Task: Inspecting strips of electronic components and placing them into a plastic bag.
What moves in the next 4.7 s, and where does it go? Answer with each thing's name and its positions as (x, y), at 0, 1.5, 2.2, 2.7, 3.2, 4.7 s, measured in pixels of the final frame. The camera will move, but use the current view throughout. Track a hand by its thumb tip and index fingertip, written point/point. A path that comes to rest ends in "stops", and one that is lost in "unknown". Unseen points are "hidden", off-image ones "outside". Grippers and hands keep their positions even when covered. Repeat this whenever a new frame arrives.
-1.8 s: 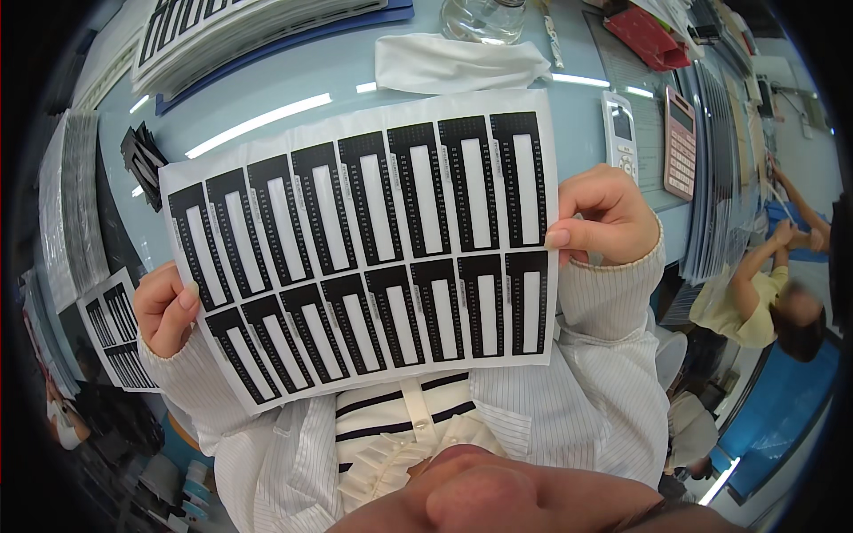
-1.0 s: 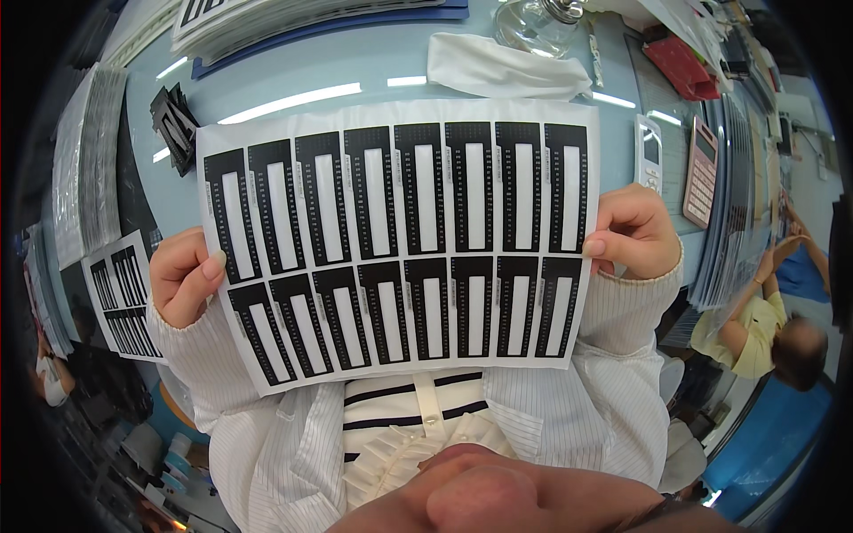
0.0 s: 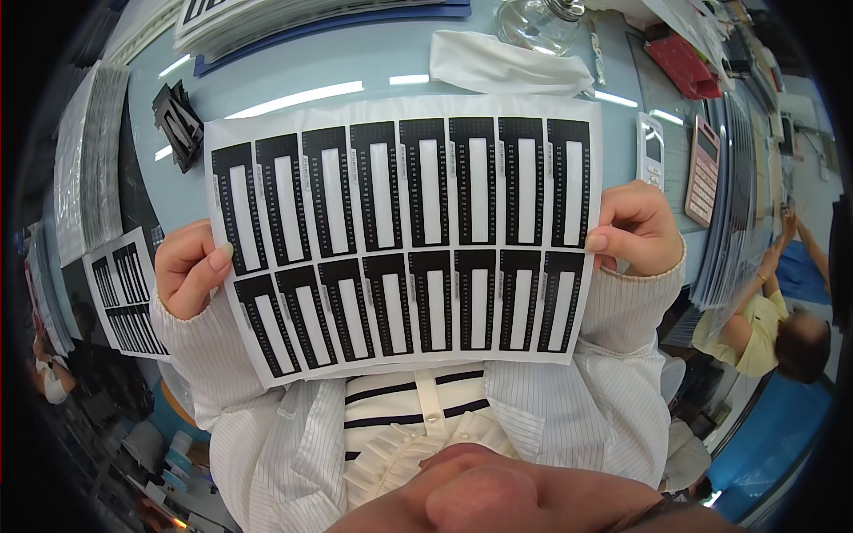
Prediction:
left hand: (218, 255)/(217, 272) (228, 258)/(222, 273) (225, 261)/(220, 276) (227, 259)/(222, 273) (233, 257)/(224, 271) (233, 247)/(231, 272)

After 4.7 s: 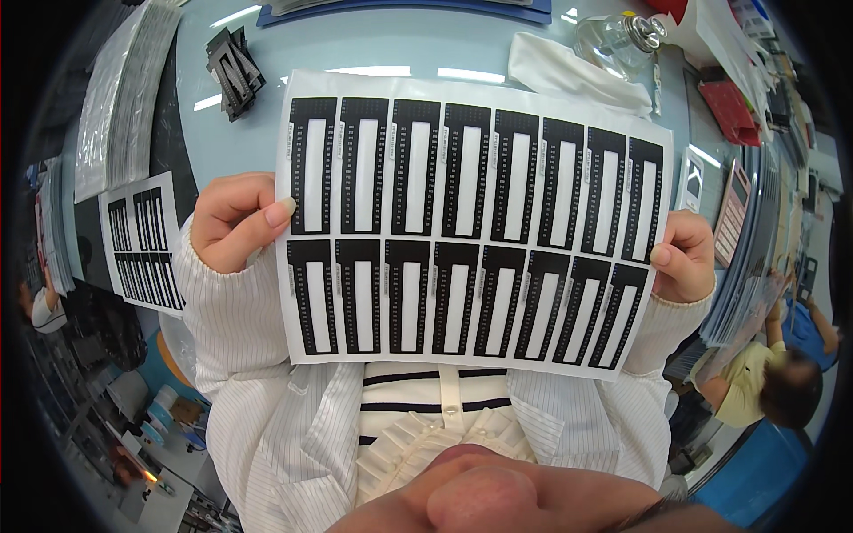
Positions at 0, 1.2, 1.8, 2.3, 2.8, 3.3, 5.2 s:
white sheet of black component strips: (481, 241) (475, 205) (508, 147) (519, 150) (518, 150) (515, 151) (499, 150)
left hand: (278, 207)/(268, 233) (313, 273)/(292, 249) (294, 212)/(281, 220) (291, 217)/(275, 222) (290, 217)/(274, 221) (287, 217)/(269, 223) (280, 216)/(266, 224)
right hand: (661, 252)/(648, 263) (621, 209)/(618, 217) (680, 203)/(672, 189) (685, 206)/(683, 187) stops

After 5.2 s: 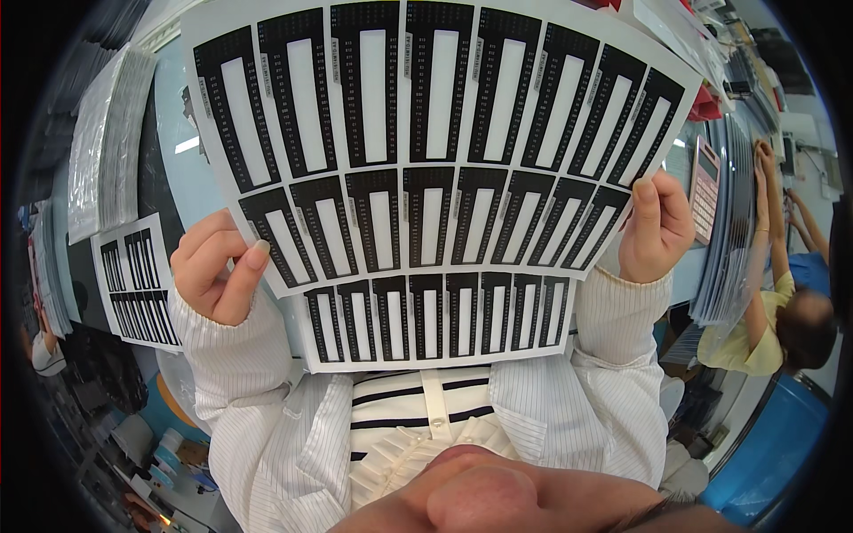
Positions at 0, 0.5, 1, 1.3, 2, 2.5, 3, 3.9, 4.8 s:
white sheet of black component strips: (454, 165) (456, 164) (456, 164) (457, 165) (449, 162) (448, 164) (439, 163) (438, 193) (435, 189)

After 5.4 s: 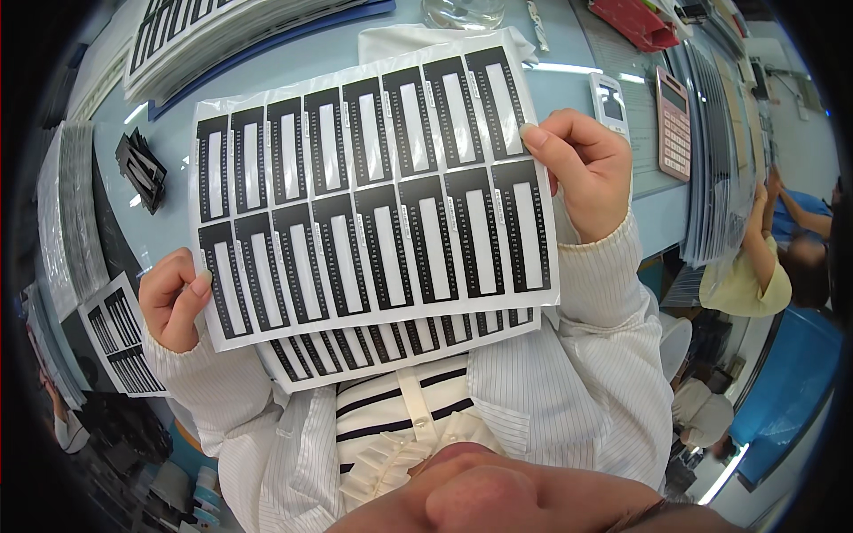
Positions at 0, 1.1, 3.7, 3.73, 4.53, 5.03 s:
right hand: (533, 137)/(533, 151) (533, 137)/(534, 152) (552, 129)/(550, 141) stops

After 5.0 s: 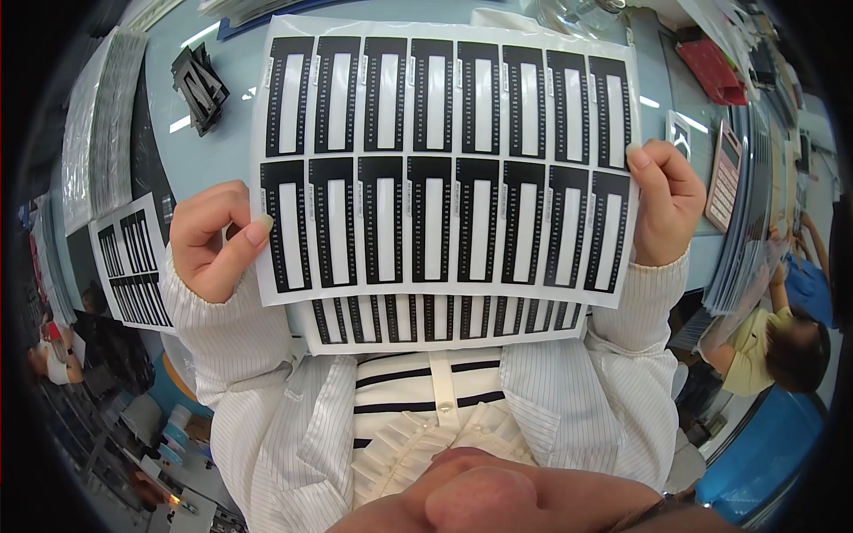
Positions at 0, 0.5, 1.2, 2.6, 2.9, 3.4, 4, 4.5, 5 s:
white sheet of black component strips: (453, 156) (444, 158) (436, 160) (448, 152) (426, 170) (450, 173) (450, 176) (433, 182) (466, 173)
left hand: (260, 230)/(244, 239) (365, 280)/(314, 265) (392, 299)/(356, 293) (280, 173)/(270, 191) (258, 183)/(250, 207) (259, 196)/(251, 220) (258, 204)/(251, 225) (257, 209)/(248, 228) (264, 208)/(250, 225)
right hand: (636, 153)/(630, 164) (606, 152)/(606, 166) (595, 159)/(599, 170) (602, 147)/(602, 158) (612, 149)/(607, 165) (634, 149)/(627, 164) (633, 152)/(625, 165) (628, 151)/(621, 166) (641, 153)/(634, 171)

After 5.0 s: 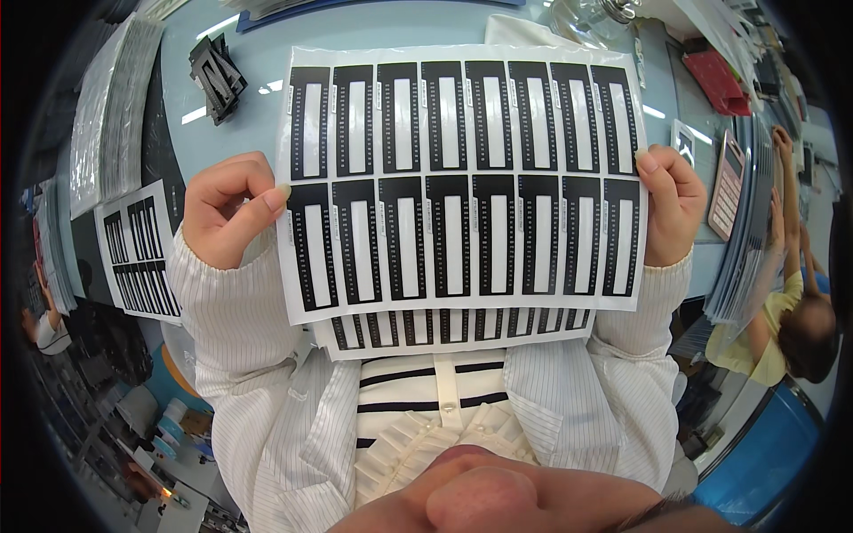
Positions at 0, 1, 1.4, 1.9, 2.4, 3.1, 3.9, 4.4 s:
white sheet of black component strips: (469, 173) (441, 182) (454, 176) (457, 176) (460, 177) (469, 176) (476, 165) (457, 168)
left hand: (272, 203)/(258, 219) (270, 211)/(257, 227) (271, 208)/(259, 225) (271, 208)/(260, 224) (276, 201)/(269, 222) (281, 206)/(273, 224) (300, 232)/(278, 222) (328, 290)/(334, 201)

